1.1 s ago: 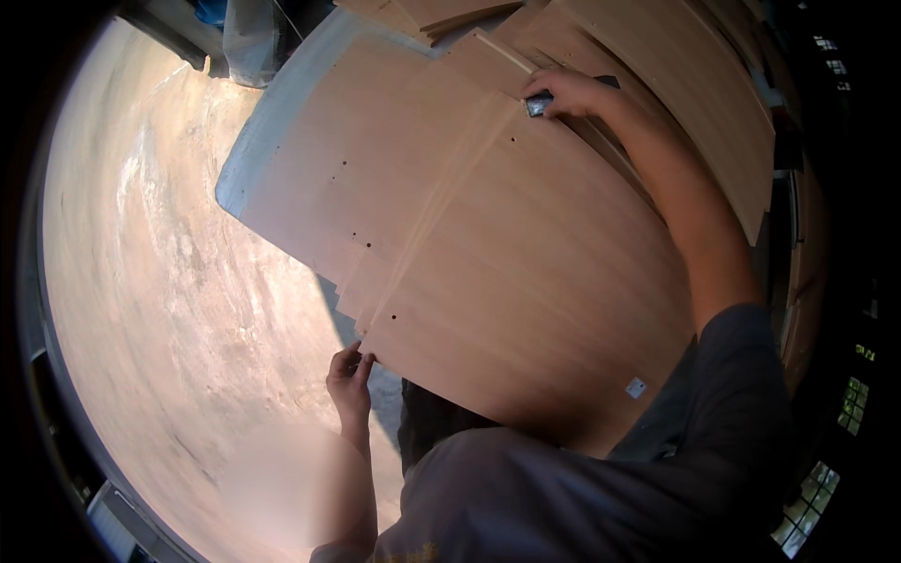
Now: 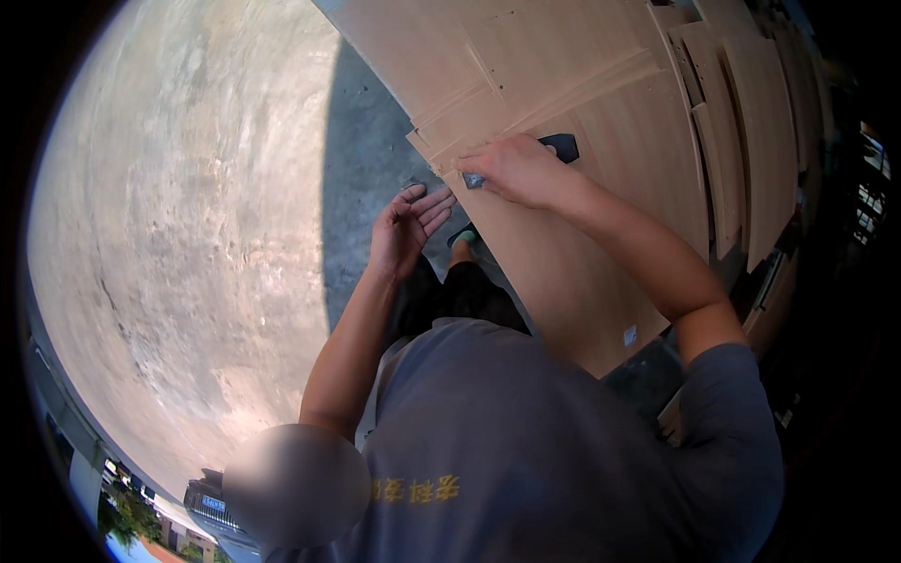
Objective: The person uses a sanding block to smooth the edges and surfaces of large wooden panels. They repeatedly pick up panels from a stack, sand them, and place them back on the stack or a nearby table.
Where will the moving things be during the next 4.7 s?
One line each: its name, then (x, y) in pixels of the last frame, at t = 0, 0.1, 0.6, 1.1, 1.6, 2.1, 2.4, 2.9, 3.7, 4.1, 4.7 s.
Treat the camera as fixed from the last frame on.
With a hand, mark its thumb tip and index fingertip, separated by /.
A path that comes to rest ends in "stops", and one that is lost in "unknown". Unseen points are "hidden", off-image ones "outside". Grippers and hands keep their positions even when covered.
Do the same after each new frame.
dark handheld sanding tool: (558, 148) (546, 165) (598, 344) (575, 382) (568, 361) (537, 300) (501, 234) (631, 283) (690, 302) (711, 309) (591, 350)
large plain wooden panel with corner label: (591, 211) (591, 211) (597, 251) (589, 263) (582, 210) (582, 210) (582, 210) (582, 210) (587, 231) (722, 167) (735, 155)
left hand: (411, 201)/(427, 186) (417, 195)/(430, 184) (479, 214)/(467, 233) (528, 314)/(523, 305) (498, 302)/(508, 275) (475, 275)/(497, 257) (481, 281)/(505, 270) (371, 95)/(383, 112) (481, 184)/(476, 162) (672, 59)/(641, 47) (552, 115)/(560, 78)
right hand: (491, 185)/(465, 166) (478, 191)/(449, 168) (601, 356)/(602, 332) (578, 393)/(573, 382) (572, 374)/(567, 360) (543, 320)/(533, 294) (507, 260)/(495, 227) (621, 280)/(627, 281) (594, 366)/(579, 369) (714, 302)/(705, 297) (586, 350)/(601, 351)

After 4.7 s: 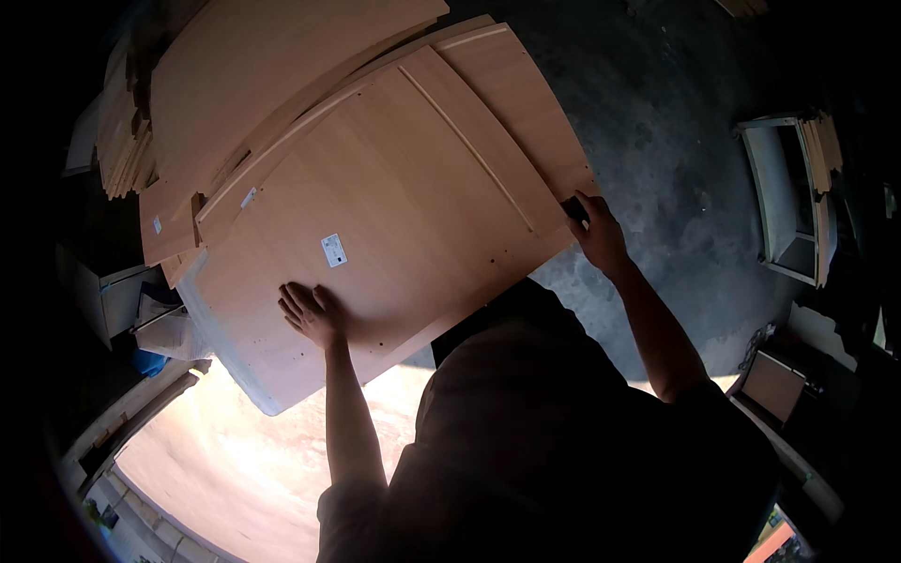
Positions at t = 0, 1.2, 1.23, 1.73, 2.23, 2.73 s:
dark handheld sanding tool: (574, 210) (442, 62) (445, 68) (506, 146) (430, 78) (289, 209)
wooden panel with raised strip: (394, 225) (394, 225) (394, 225) (399, 246) (397, 250) (389, 252)
left hand: (316, 287)/(286, 286) (306, 305)/(282, 313) (306, 302)/(283, 310) (333, 336)/(305, 338) (328, 349)/(304, 353) (335, 341)/(307, 346)
right hand: (570, 220)/(580, 191) (434, 65)/(441, 56) (440, 72)/(447, 62) (500, 149)/(497, 126) (440, 88)/(414, 77) (299, 212)/(287, 207)

